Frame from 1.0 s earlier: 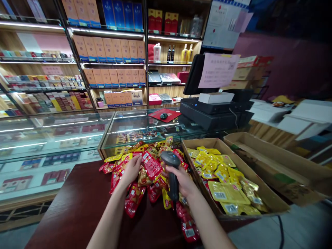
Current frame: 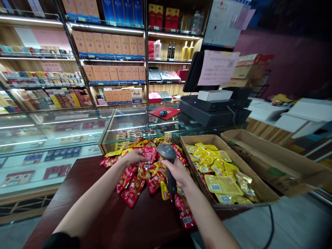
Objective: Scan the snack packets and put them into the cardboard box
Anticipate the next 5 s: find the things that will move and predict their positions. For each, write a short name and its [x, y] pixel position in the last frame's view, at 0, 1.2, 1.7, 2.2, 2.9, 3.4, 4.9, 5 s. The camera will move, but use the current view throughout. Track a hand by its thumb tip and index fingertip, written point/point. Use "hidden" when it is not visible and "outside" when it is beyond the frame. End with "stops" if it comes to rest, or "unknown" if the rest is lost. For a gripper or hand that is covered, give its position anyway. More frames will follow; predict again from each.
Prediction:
gray handheld barcode scanner: [169, 165] [159, 182] [180, 168] [248, 176] [167, 174] [153, 163] [170, 187] [169, 189]
red snack packet: [149, 155] [148, 147] [160, 156] [210, 164] [199, 160] stops
gold foil snack packet: hidden [144, 172] [144, 172] [144, 172] [144, 172] [143, 168] [153, 153] [153, 153]
left hand: [150, 160]/[149, 159] [150, 152]/[150, 149] [164, 157]/[164, 155] [218, 163]/[213, 160] [145, 165]/[145, 161] [142, 166]/[142, 160] [154, 152]/[152, 150] [154, 153]/[152, 150]
right hand: [160, 161]/[160, 159] [150, 181]/[151, 182] [174, 160]/[174, 157] [239, 166]/[235, 162] [161, 169]/[160, 165] [147, 159]/[148, 158] [161, 181]/[162, 180] [159, 184]/[161, 185]

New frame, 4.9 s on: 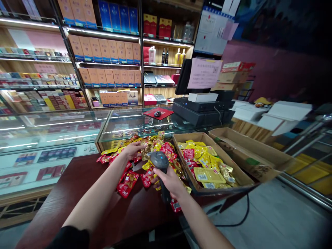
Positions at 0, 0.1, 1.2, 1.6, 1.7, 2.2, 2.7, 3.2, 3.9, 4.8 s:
gray handheld barcode scanner: [161, 173] [160, 175] [155, 180] [158, 168] [159, 167] [197, 156] [226, 162] [161, 165] [147, 170] [164, 158]
gold foil snack packet: [147, 148] [147, 148] [145, 152] [145, 158] [146, 159] [177, 155] [200, 176] stops
red snack packet: [128, 183] [128, 183] [128, 183] [128, 183] [128, 183] [128, 183] [128, 183] [128, 183] [131, 177] [150, 157]
left hand: [148, 146]/[146, 145] [148, 147]/[146, 145] [147, 150]/[144, 148] [146, 152]/[144, 151] [146, 152]/[145, 151] [178, 150]/[178, 149] [190, 153]/[191, 151] [141, 159]/[142, 158] [133, 186]/[131, 180] [150, 159]/[149, 162]
right hand: [153, 168]/[154, 169] [151, 171]/[153, 173] [147, 176]/[148, 180] [152, 166]/[153, 164] [153, 164]/[153, 162] [193, 153]/[190, 150] [220, 158]/[215, 152] [157, 162]/[155, 160] [142, 167]/[141, 167] [159, 157]/[158, 152]

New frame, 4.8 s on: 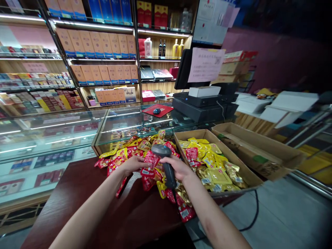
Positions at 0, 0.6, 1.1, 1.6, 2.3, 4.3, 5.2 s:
gray handheld barcode scanner: [166, 162] [160, 180] [151, 173] [151, 173] [170, 161] [165, 175] [159, 168]
red snack packet: [150, 161] [146, 154] [145, 141] [144, 141] [155, 148] [216, 164] [216, 164]
red snack packet: [148, 181] [148, 181] [148, 181] [148, 181] [148, 181] [151, 177] [146, 167]
left hand: [151, 164]/[150, 167] [149, 155]/[146, 156] [148, 143]/[147, 142] [145, 144]/[145, 142] [157, 148]/[157, 148] [149, 181]/[152, 175] [144, 168]/[143, 169]
right hand: [160, 161]/[159, 155] [151, 178]/[152, 175] [141, 170]/[144, 175] [142, 172]/[145, 177] [161, 158]/[162, 156] [158, 170]/[158, 167] [153, 166]/[152, 163]

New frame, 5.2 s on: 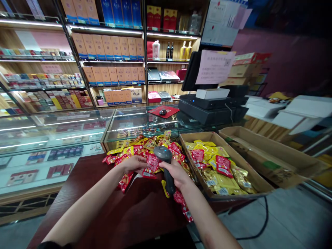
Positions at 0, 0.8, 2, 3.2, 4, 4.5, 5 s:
gray handheld barcode scanner: [165, 166] [155, 179] [165, 168] [214, 151] [179, 176] [176, 175] [172, 177]
red snack packet: [151, 165] [148, 148] [150, 150] hidden [220, 155] stops
yellow snack packet: [165, 188] hidden hidden hidden [168, 186] [157, 169] [156, 175]
left hand: [150, 166]/[149, 166] [149, 150]/[147, 149] [150, 151]/[148, 150] [190, 141]/[187, 140] [168, 184]/[166, 178] [149, 175]/[151, 170] [147, 175]/[146, 164]
right hand: [159, 164]/[158, 162] [147, 177]/[149, 183] [156, 165]/[156, 163] [206, 145]/[204, 142] [171, 171]/[170, 167] [170, 172]/[168, 165] [167, 174]/[163, 168]

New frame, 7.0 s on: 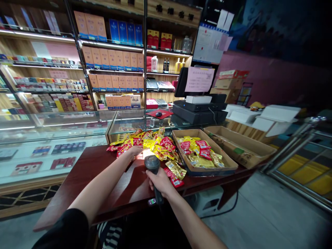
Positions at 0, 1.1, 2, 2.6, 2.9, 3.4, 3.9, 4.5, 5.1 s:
gray handheld barcode scanner: hidden [223, 148] [178, 149] [169, 155] [166, 157] [166, 147] [160, 139] [159, 145] [156, 151]
yellow snack packet: hidden [203, 147] [212, 156] stops
gold foil snack packet: [176, 169] [176, 169] [174, 152] [151, 131] [151, 131] [149, 133] [151, 127] [148, 121] [150, 123]
red snack packet: [175, 180] [175, 180] [177, 179] [150, 169] [148, 167] [145, 164] [142, 161] stops

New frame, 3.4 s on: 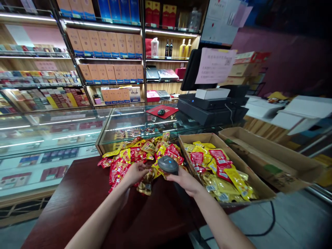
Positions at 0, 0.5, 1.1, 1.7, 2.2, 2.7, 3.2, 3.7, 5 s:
gray handheld barcode scanner: [172, 172] [164, 161] [163, 174] [158, 182] [159, 182] [188, 158] [235, 145] [173, 161] [161, 158]
gold foil snack packet: [146, 181] [148, 174] [144, 150] [148, 153] [146, 154] [196, 166] [242, 138] hidden hidden
red snack packet: [144, 187] [141, 182] [141, 182] [141, 182] [141, 182] [141, 182] [141, 182] [141, 182] [148, 155]
left hand: [152, 171]/[147, 172] [149, 158]/[147, 159] [145, 144]/[142, 143] [147, 147]/[144, 146] [147, 147]/[144, 145] [173, 151]/[169, 150] [213, 138]/[209, 138] [160, 157]/[160, 153] [147, 154]/[143, 146]
right hand: [166, 179]/[163, 170] [158, 162]/[154, 155] [154, 175]/[155, 173] [149, 182]/[152, 187] [150, 182]/[152, 185] [180, 156]/[178, 152] [226, 140]/[228, 141] [166, 160]/[164, 157] [155, 158]/[153, 154]

